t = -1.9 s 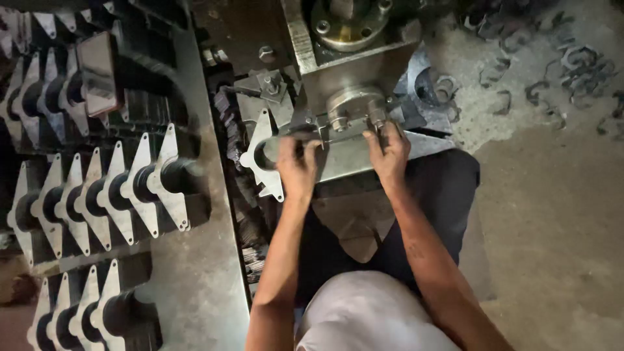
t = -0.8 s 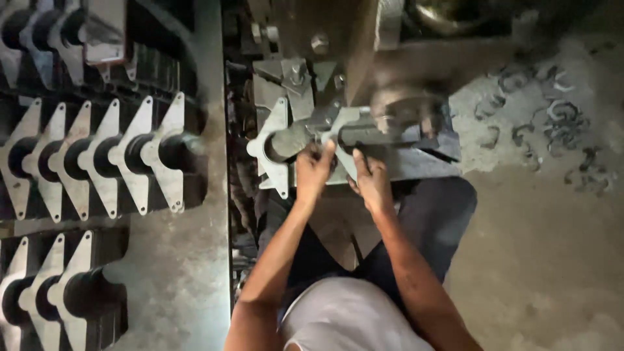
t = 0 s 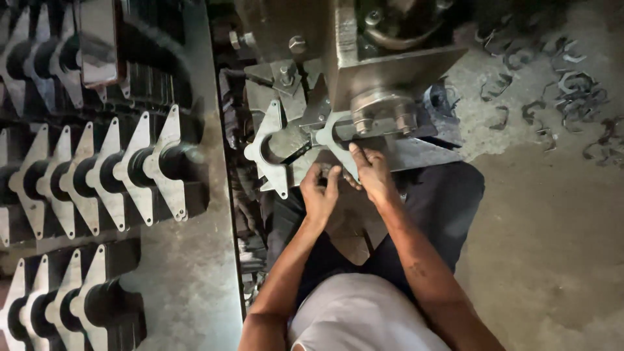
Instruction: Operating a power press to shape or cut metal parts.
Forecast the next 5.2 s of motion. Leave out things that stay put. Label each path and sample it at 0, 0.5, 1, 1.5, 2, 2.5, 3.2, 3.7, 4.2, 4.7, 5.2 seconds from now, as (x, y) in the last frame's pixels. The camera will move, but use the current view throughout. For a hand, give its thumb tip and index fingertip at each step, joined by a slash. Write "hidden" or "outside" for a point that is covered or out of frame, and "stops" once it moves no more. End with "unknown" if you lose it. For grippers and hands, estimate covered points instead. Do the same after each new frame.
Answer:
winged metal bracket plate: (328, 136) (339, 138) (368, 126) (380, 124) (366, 126) (359, 115) (356, 130) (346, 124) hidden hidden hidden
winged metal bracket plate: (256, 151) (256, 151) (256, 151) (256, 151) (256, 151) (256, 151) (256, 151) (252, 148) (318, 155) (325, 134) (335, 134)
left hand: (337, 167)/(332, 172) (334, 147)/(333, 129) (340, 155)/(345, 150) (342, 161)/(346, 157) (350, 166)/(346, 161) (349, 144)/(342, 130) (330, 146)/(319, 147) (238, 154)/(234, 144) (319, 155)/(312, 152) (326, 154)/(325, 164) (330, 167)/(320, 159)
right hand: (354, 145)/(347, 162) (380, 133)/(366, 133) (351, 161)/(345, 161) (363, 156)/(355, 150) (362, 145)/(383, 121) (373, 145)/(385, 129) (379, 137)/(381, 133) (371, 138)/(377, 142) (352, 169)/(340, 180) (347, 151)/(344, 164) (368, 136)/(344, 155)

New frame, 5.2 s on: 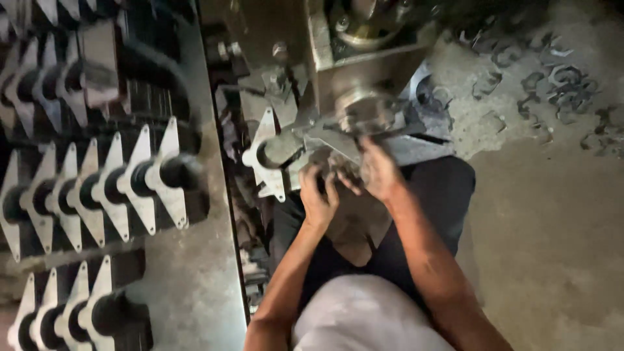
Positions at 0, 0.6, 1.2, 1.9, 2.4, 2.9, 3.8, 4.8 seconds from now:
winged metal bracket plate: (330, 138) (330, 151) (377, 118) (366, 115) (354, 117) (350, 124) stops
left hand: (328, 171)/(318, 163) (315, 143)/(314, 142) (336, 156)/(340, 151) (351, 158)/(360, 142) (338, 149)/(319, 128) (325, 151)/(317, 149) (325, 151)/(315, 147) (282, 151)/(270, 141)
right hand: (364, 138)/(342, 158) (384, 150)/(362, 145) (358, 154)/(349, 146) (379, 136)/(398, 119) (369, 143)/(378, 126) (372, 140)/(374, 130) (373, 141)/(377, 128) (366, 139)/(374, 140)

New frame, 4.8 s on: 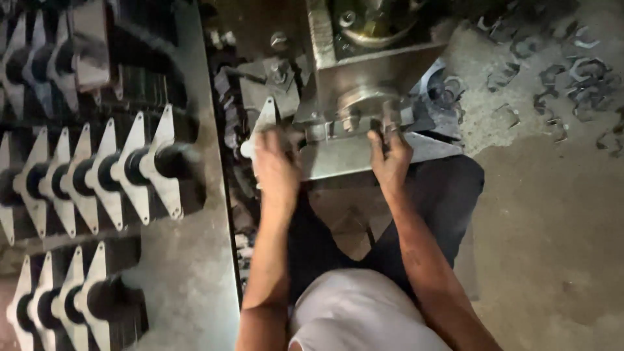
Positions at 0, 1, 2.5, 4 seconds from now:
winged metal bracket plate: (253, 147) (320, 126) (370, 115) (358, 116)
left hand: (285, 143)/(273, 132) (318, 132)/(323, 146) (335, 150)/(336, 146) (344, 141)/(337, 126)
right hand: (373, 134)/(382, 135) (350, 150)/(346, 162) (358, 152)/(350, 151) (373, 140)/(386, 126)

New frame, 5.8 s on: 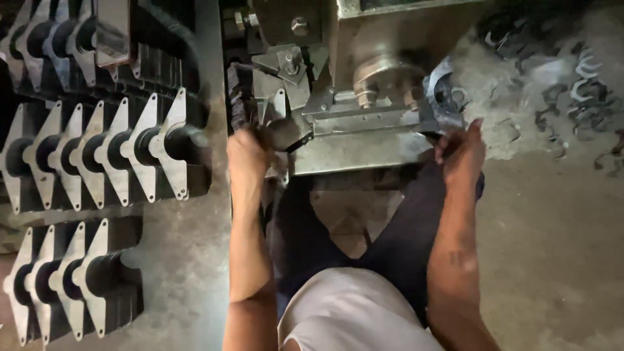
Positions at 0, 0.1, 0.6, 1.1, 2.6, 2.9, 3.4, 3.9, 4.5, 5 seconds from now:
winged metal bracket plate: (265, 135) (291, 143) (326, 129) (325, 124) (360, 114) (359, 109) (361, 106) (363, 110) (366, 108) (351, 106)
left hand: (258, 131)/(252, 138) (289, 132)/(280, 140) (325, 133)/(327, 147) (332, 153)/(328, 151) (326, 155)/(330, 148) (328, 152)/(332, 148) (329, 153)/(331, 148) (331, 155)/(333, 150) (333, 154)/(334, 147) (346, 139)/(354, 122)
right hand: (465, 125)/(442, 130) (437, 135)/(416, 146) (353, 147)/(349, 162) (352, 142)/(347, 156) (349, 150)/(337, 137) (350, 146)/(342, 134) (347, 147)/(339, 135) (345, 150)/(339, 139) (351, 147)/(341, 134) (370, 126)/(379, 114)

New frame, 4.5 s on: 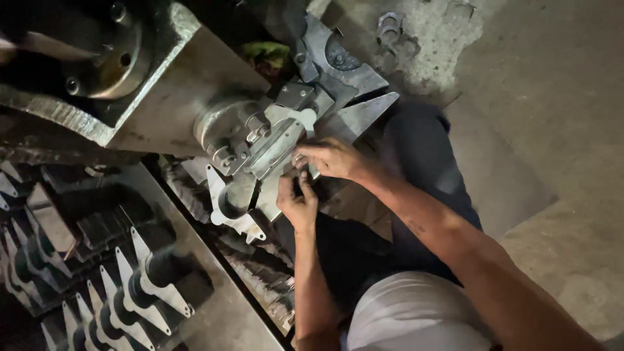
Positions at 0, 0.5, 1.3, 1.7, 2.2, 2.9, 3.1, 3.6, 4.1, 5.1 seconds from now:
winged metal bracket plate: (291, 123) (275, 135) (273, 134) (275, 135) (282, 136) hidden hidden hidden hidden hidden
winged metal bracket plate: (221, 215) (221, 215) (221, 215) (221, 215) (221, 215) (221, 222) (257, 202) (243, 168) (245, 174) (278, 133)
left hand: (302, 174)/(298, 168) (300, 156)/(293, 139) (272, 171)/(266, 177) (273, 169)/(265, 175) (267, 182)/(253, 186) (224, 204)/(216, 213) (259, 189)/(259, 194) (272, 179)/(273, 179) (293, 190)/(287, 188) (282, 171)/(281, 162)
right hand: (312, 155)/(294, 153) (306, 134)/(303, 120) (306, 132)/(300, 122) (305, 131)/(302, 120) (305, 133)/(310, 119) (334, 132)/(333, 141) (307, 188)/(305, 199) (289, 158)/(296, 171) (285, 164)/(293, 178) (294, 164)/(283, 169)

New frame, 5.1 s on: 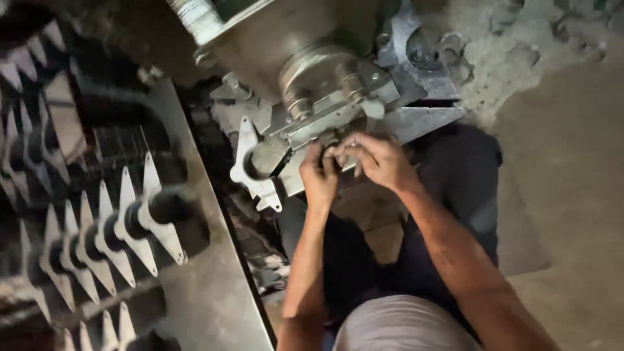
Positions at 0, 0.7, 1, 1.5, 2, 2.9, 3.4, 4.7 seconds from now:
winged metal bracket plate: (355, 115) (362, 100) (355, 109) (325, 108) (332, 112) (339, 113) hidden hidden
winged metal bracket plate: (241, 173) (241, 173) (241, 173) (241, 173) (241, 173) (239, 166) (282, 168) (312, 144)
left hand: (329, 153)/(331, 144) (342, 152)/(339, 151) (343, 159)/(344, 145) (327, 140)/(314, 129) (317, 145)/(312, 148) (256, 166)/(243, 158) (278, 166)/(274, 172) (314, 165)/(297, 152)
right hand: (351, 151)/(338, 152) (359, 140)/(347, 136) (359, 128)/(367, 98) (358, 138)/(363, 117) (371, 121)/(365, 107) (360, 119)/(367, 101) (412, 111)/(399, 130) (357, 143)/(329, 166)

